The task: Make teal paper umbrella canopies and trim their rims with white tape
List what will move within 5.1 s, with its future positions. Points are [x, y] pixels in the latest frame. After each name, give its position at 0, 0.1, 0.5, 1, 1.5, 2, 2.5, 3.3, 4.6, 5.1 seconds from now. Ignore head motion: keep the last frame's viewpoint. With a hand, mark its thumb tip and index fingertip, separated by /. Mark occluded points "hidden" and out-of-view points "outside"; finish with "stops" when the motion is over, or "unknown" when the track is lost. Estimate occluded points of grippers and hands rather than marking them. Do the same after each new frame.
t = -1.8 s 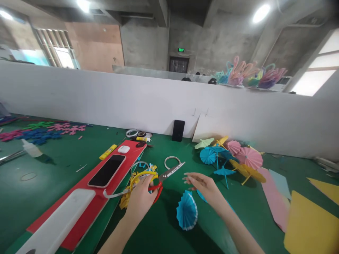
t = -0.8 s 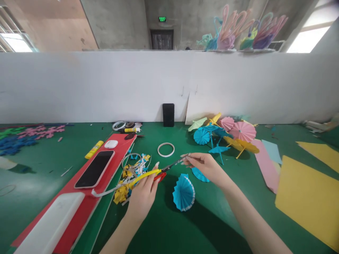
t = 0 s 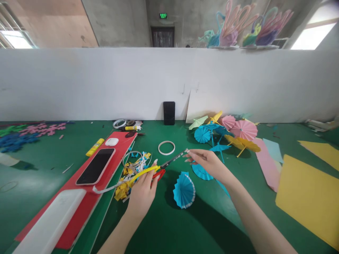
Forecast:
scissors with red and yellow handles: [161, 167] [162, 168] [165, 170] [165, 172] [163, 170] [169, 174] [171, 175] [170, 174] [174, 179] [172, 175]
left hand: [157, 176]/[158, 166] [159, 176]/[160, 167] [162, 180]/[162, 168] [164, 183]/[163, 174] [162, 180]/[160, 170] [168, 183]/[167, 176] [168, 186]/[168, 182] [166, 186]/[167, 176] [172, 190]/[173, 186] [170, 189]/[170, 184]
right hand: [190, 152]/[184, 153] [192, 148]/[187, 154] [189, 149]/[190, 158] [191, 149]/[191, 158] [192, 150]/[189, 163] [189, 153]/[189, 166] [190, 152]/[191, 166] [192, 155]/[193, 171] stops

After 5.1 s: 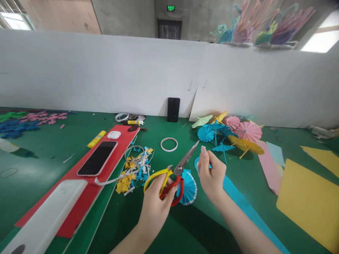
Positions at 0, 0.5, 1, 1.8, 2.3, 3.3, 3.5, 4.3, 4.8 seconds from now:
scissors with red and yellow handles: [175, 172] [164, 168] [164, 175] [164, 186] [168, 219] stops
left hand: [174, 185]/[174, 180] [162, 176]/[162, 174] [161, 184]/[157, 175] [163, 193]/[158, 192] [198, 151]/[196, 185] [204, 189]/[208, 207] [203, 186]/[207, 200] [200, 176]/[201, 191] [188, 164]/[188, 155]
right hand: [201, 151]/[201, 169] [204, 147]/[197, 174] [223, 147]/[215, 178] [252, 136]/[222, 151] [218, 152]/[229, 133] [215, 171]/[247, 133] [215, 172]/[245, 130] [218, 165]/[226, 132] [227, 156]/[221, 156]

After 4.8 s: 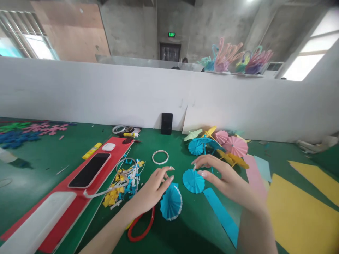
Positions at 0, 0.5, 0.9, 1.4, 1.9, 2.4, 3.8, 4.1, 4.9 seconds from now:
teal pleated paper canopy with white-taped rim: [171, 202] [167, 199] [160, 183] [150, 179] [149, 187] [145, 194] stops
left hand: [171, 178]/[174, 169] [165, 181]/[165, 160] [149, 162]/[152, 153] [150, 157]/[156, 168] [155, 162]/[158, 170] [153, 163]/[155, 173] [152, 164]/[150, 176] stops
right hand: [198, 172]/[196, 172] [184, 196]/[174, 196] [173, 161]/[164, 173] [173, 158]/[156, 169] [173, 159]/[162, 178] [174, 167]/[159, 185] [174, 174]/[162, 188] [171, 178]/[162, 187] [169, 181]/[160, 186]

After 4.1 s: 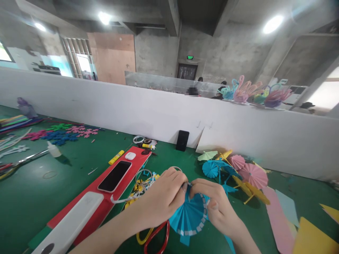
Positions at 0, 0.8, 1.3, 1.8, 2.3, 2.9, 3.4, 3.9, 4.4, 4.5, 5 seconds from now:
teal pleated paper canopy with white-taped rim: [188, 212] [188, 210] [188, 211] [186, 214] [190, 217] [193, 221] stops
left hand: [185, 185]/[183, 196] [184, 186]/[184, 194] [184, 186]/[183, 194] [183, 186]/[182, 195] [186, 187]/[187, 200] [193, 192]/[191, 204] [192, 192]/[188, 197] [190, 194]/[189, 203] [187, 195]/[189, 203] [187, 197]/[188, 204] [185, 199]/[187, 206]
right hand: [213, 203]/[193, 207] [214, 206]/[192, 206] [210, 209]/[191, 206] [208, 215]/[191, 207] [208, 214]/[192, 212] [217, 216]/[196, 221] [217, 216]/[197, 220] [212, 204]/[194, 210] [206, 204]/[192, 212] [205, 205]/[193, 212] [203, 204]/[192, 213]

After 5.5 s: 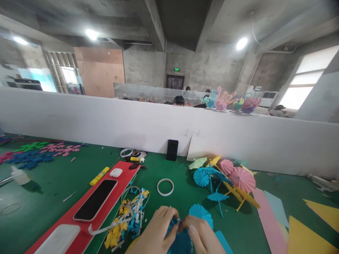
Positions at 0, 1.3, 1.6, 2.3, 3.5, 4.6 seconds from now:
teal pleated paper canopy with white-taped rim: [181, 241] [181, 241] [180, 240] [178, 239] [182, 236] outside
left hand: [174, 222]/[178, 225] [173, 226]/[183, 211] [173, 227]/[183, 210] [171, 226]/[179, 209] [174, 213]/[177, 201] [182, 219]/[180, 235]

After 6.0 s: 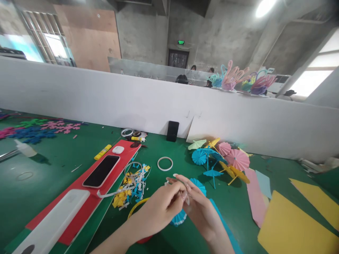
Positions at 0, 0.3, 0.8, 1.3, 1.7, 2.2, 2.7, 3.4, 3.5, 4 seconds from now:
left hand: [184, 195]/[186, 204] [183, 195]/[182, 205] [180, 195]/[178, 204] [179, 199]/[175, 207] [178, 202]/[174, 211] [173, 189]/[172, 197] [177, 186]/[176, 199] [178, 183]/[176, 197] [176, 182]/[177, 198] [177, 187]/[177, 185]
right hand: [186, 188]/[177, 177] [185, 186]/[177, 175] [183, 187]/[176, 175] [183, 193]/[175, 180] [183, 196]/[175, 183] [190, 185]/[188, 194] [192, 192]/[180, 177] [191, 190]/[177, 184] [191, 188]/[178, 183] [189, 192]/[174, 178]

